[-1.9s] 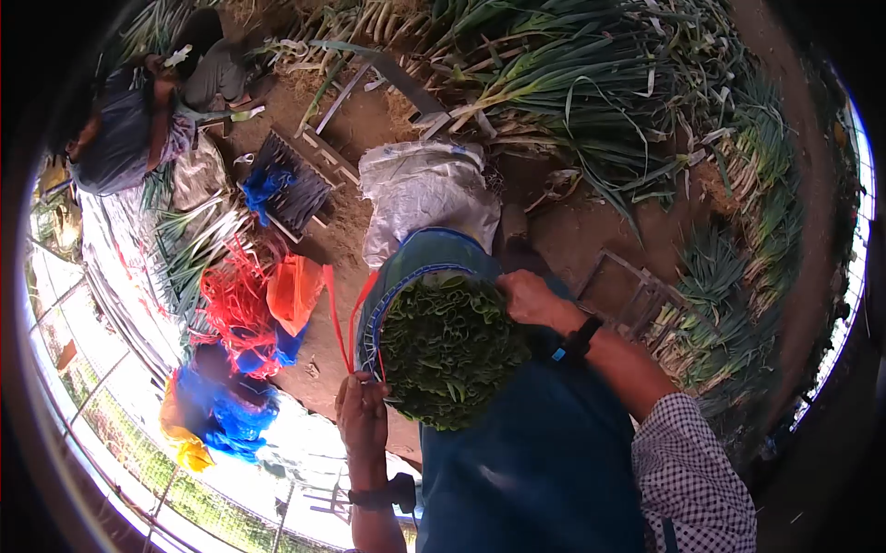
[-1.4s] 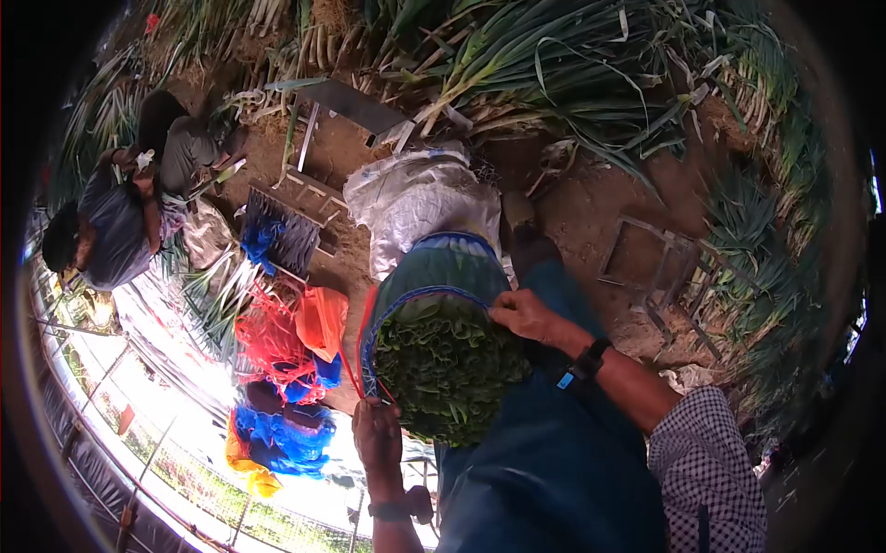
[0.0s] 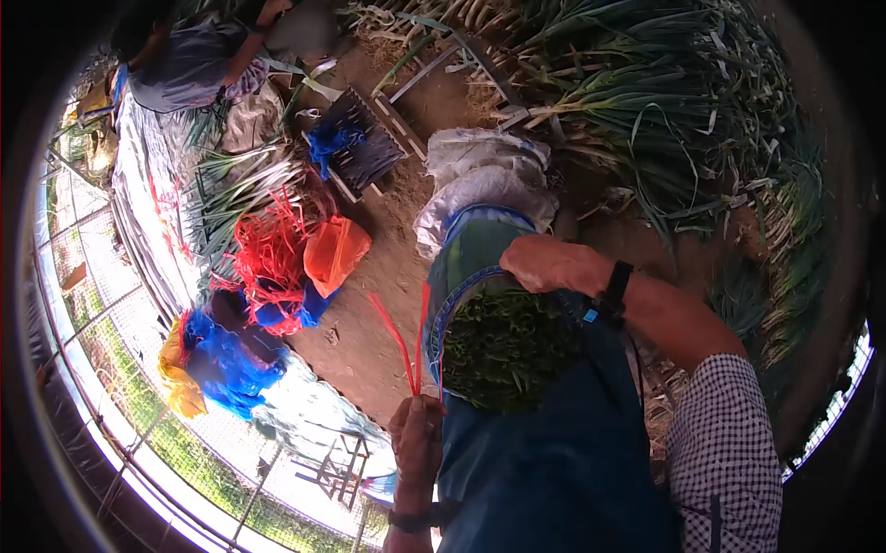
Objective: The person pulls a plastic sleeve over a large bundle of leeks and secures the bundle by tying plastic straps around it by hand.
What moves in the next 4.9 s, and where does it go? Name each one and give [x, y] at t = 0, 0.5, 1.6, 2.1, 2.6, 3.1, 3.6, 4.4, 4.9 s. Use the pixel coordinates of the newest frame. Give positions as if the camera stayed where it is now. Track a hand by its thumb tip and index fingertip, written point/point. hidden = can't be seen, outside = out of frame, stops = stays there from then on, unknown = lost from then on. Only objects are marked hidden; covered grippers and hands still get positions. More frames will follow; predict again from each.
large bundle of leeks: [496, 315] [480, 320] [536, 326] [574, 318] [551, 338] [563, 375] [550, 372] [522, 332] [517, 325]
red plastic strap: [413, 362] [405, 363] [429, 327] [502, 333] [488, 345] [483, 382] [472, 382] [464, 371] [468, 369]
left hand: [413, 400]/[435, 404] [408, 401]/[428, 402] [411, 372]/[422, 376] [490, 376]/[490, 386] [465, 396]/[467, 400] [454, 429]/[458, 433] [441, 426]/[448, 429] stops
right hand: [521, 275]/[519, 272] [511, 291]/[511, 286] [598, 368]/[595, 366] [573, 363]/[572, 354] [568, 366]/[568, 359] [592, 373]/[600, 373] [630, 375]/[627, 374] [586, 343]/[586, 332] [587, 339]/[584, 331]

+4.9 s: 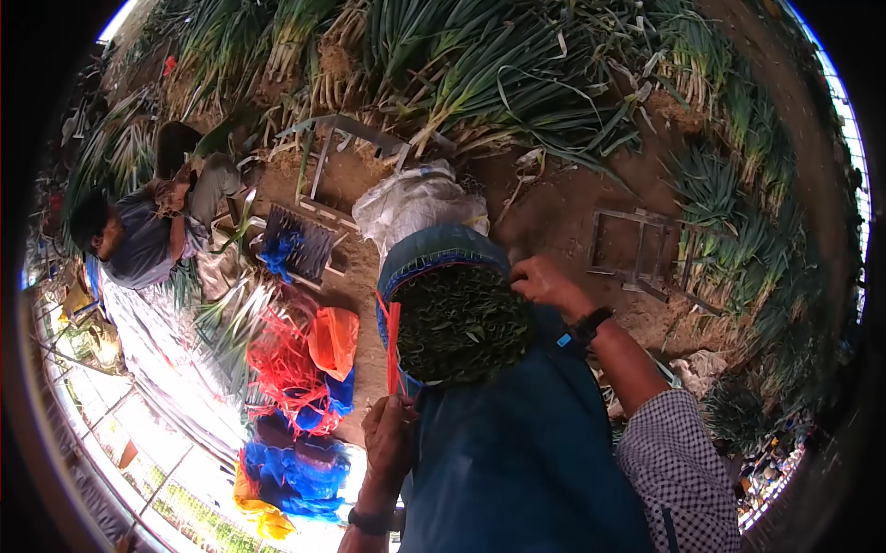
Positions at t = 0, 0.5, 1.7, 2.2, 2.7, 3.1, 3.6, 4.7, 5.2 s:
large bundle of leeks: [454, 307] [452, 311] [462, 313] [462, 313] [457, 316] [465, 322] [467, 330] [462, 334] [444, 319]
red plastic strap: [393, 348] [388, 352] [363, 339] [405, 345] [495, 367] [538, 376] [512, 404] [465, 398] [481, 411]
left hand: [392, 399]/[411, 404] [393, 398]/[411, 401] [364, 373]/[383, 377] [402, 385]/[417, 381] [426, 410]/[428, 401] [466, 399]/[455, 409] [463, 411]/[454, 416] [536, 318]/[541, 312] [529, 371]/[530, 358]
right hand: [516, 284]/[513, 280] [512, 297]/[516, 298] [388, 407]/[376, 397] [424, 411]/[410, 405] [472, 399]/[463, 396] [522, 395]/[513, 391] [464, 426]/[465, 422] [440, 430]/[431, 418] [455, 446]/[448, 432]

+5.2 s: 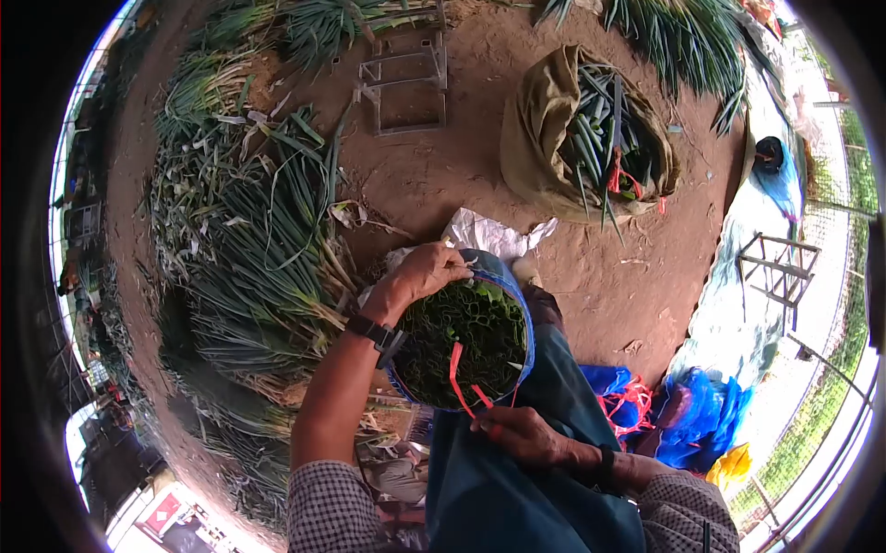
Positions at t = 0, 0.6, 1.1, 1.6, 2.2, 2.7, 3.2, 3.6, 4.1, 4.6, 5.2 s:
large bundle of leeks: [461, 332] [467, 323] [462, 326] [450, 349] [438, 360] [461, 347] [470, 346] [469, 351] [459, 333] [458, 326] [463, 324]
red plastic strap: [461, 387] [472, 373] [464, 386] [452, 449] [468, 432] [429, 437] [392, 343] [353, 358] [392, 367] [420, 368] [421, 354]
left hand: [469, 276]/[458, 270] [482, 287]/[474, 276] [472, 324]/[461, 317] [448, 357]/[436, 345] [420, 388]/[405, 381] [439, 362]/[411, 336] [386, 350]/[395, 331] [409, 360]/[400, 352] [404, 363]/[409, 354] [420, 353]/[414, 347] [419, 329]/[416, 322]
right hand: [491, 430]/[478, 427] [496, 416]/[480, 415] [493, 396]/[483, 400] [483, 490]/[483, 481] [491, 472]/[499, 466] [455, 472]/[454, 464] [366, 328]/[366, 333] [354, 386]/[354, 384] [416, 333]/[411, 324] [427, 326]/[421, 321] [436, 274]/[437, 274]

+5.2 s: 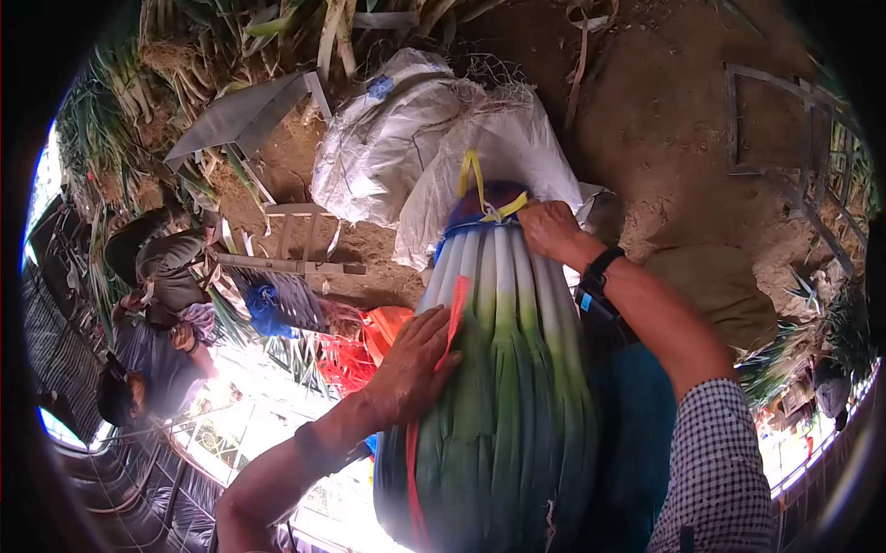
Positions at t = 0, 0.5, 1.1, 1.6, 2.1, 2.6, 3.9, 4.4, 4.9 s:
large bundle of leeks: [489, 380] [504, 364] [498, 361] [492, 365] [488, 364] [495, 370] [490, 362] [479, 370] [496, 358]
red plastic strap: [419, 415] [453, 424] [446, 429] [449, 432] [448, 428] [454, 432] [453, 432] [443, 439] [465, 418]
yellow plastic strap: [487, 200] [485, 180] [488, 185] [492, 184] [455, 181] [497, 185] [455, 204] [448, 199] [443, 203]
blue mesh sleeve with red end: [485, 212] [500, 213] [500, 210] [497, 216] [486, 218] [492, 225] [482, 210] [478, 205] [499, 196]
left hand: [457, 358]/[460, 317] [526, 329]/[514, 283] [527, 331]/[520, 299] [530, 337]/[522, 301] [527, 329]/[518, 295] [531, 325]/[518, 301] [523, 333]/[510, 324] [520, 330]/[510, 318] [550, 326]/[527, 286]
right hand: [534, 226]/[533, 226] [517, 185]/[512, 186] [511, 199]/[511, 207] [528, 175]/[531, 176] [475, 194]/[485, 197] [541, 240]/[540, 249] [509, 229]/[502, 218] [510, 225]/[505, 216] [514, 223]/[511, 213]

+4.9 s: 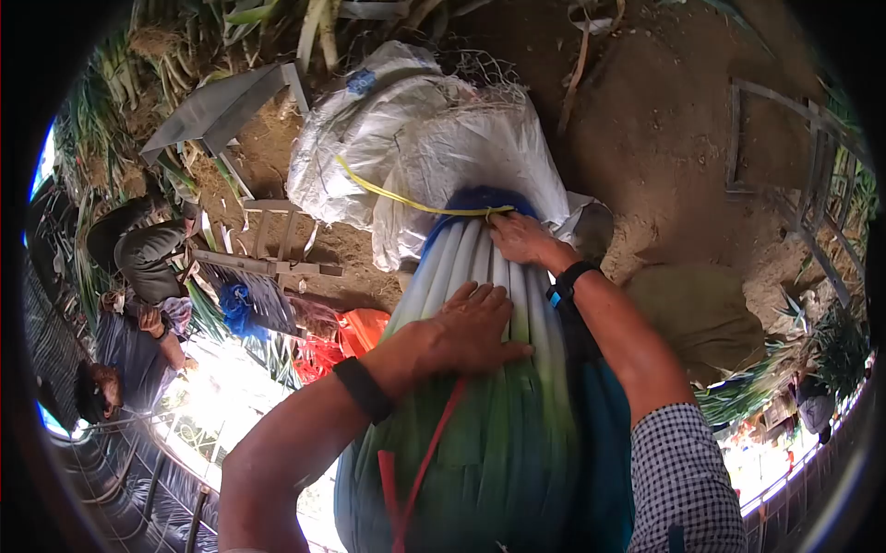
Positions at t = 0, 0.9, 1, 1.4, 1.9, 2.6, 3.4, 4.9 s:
large bundle of leeks: [468, 380] [471, 369] [466, 369] [472, 383] [459, 401] [449, 397] [442, 405] [463, 398]
red plastic strap: [429, 449] [405, 417] stops
yellow plastic strap: [422, 207] [446, 187] [447, 183] [454, 260] [458, 256] [497, 214] [481, 239] [431, 345]
blue mesh sleeve with red end: [482, 203] [475, 208] [466, 205] [486, 239] [456, 258] [426, 267] [424, 279] [415, 283]
left hand: [526, 349]/[505, 304] [527, 346]/[509, 284] [526, 346]/[508, 285] [536, 353]/[518, 327] [391, 276]/[397, 265] [394, 312]/[393, 309] [378, 354]/[379, 343] [387, 324]/[387, 314]
right hand: [496, 233]/[493, 221] [491, 215]/[495, 203] [485, 212]/[485, 202] [500, 296]/[499, 295] [512, 314]/[506, 308] [505, 305]/[502, 291] [488, 288]/[483, 258] [532, 369]/[531, 361]

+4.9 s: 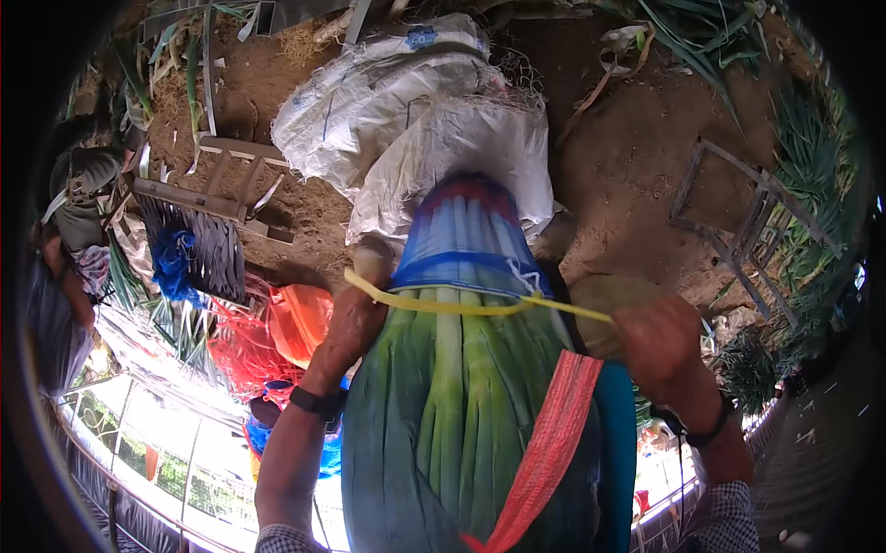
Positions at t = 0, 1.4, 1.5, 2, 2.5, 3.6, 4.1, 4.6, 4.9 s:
large bundle of leeks: [468, 376] [466, 379] [465, 380] [465, 382] [468, 379] hidden hidden [518, 426] [483, 425]
yellow plastic strap: [485, 310] [458, 231] [450, 221] [500, 167] [521, 194] [668, 368] [702, 394] [741, 345] [723, 365]
blue mesh sleeve with red end: [467, 246] [456, 241] [452, 241] [437, 242] [443, 246] [514, 283] [545, 322] [451, 315] [404, 319]
left hand: [385, 294]/[385, 284] [371, 316]/[375, 303] [372, 316]/[375, 302] [368, 307]/[364, 285] [357, 382]/[359, 377] unknown
right hand: [620, 320]/[622, 314] [531, 224]/[543, 215] [499, 254]/[515, 245] [493, 194]/[485, 238] [519, 223]/[521, 278] [635, 362]/[612, 407] [658, 392]/[616, 435] [707, 338]/[698, 371] [706, 350]/[703, 386]

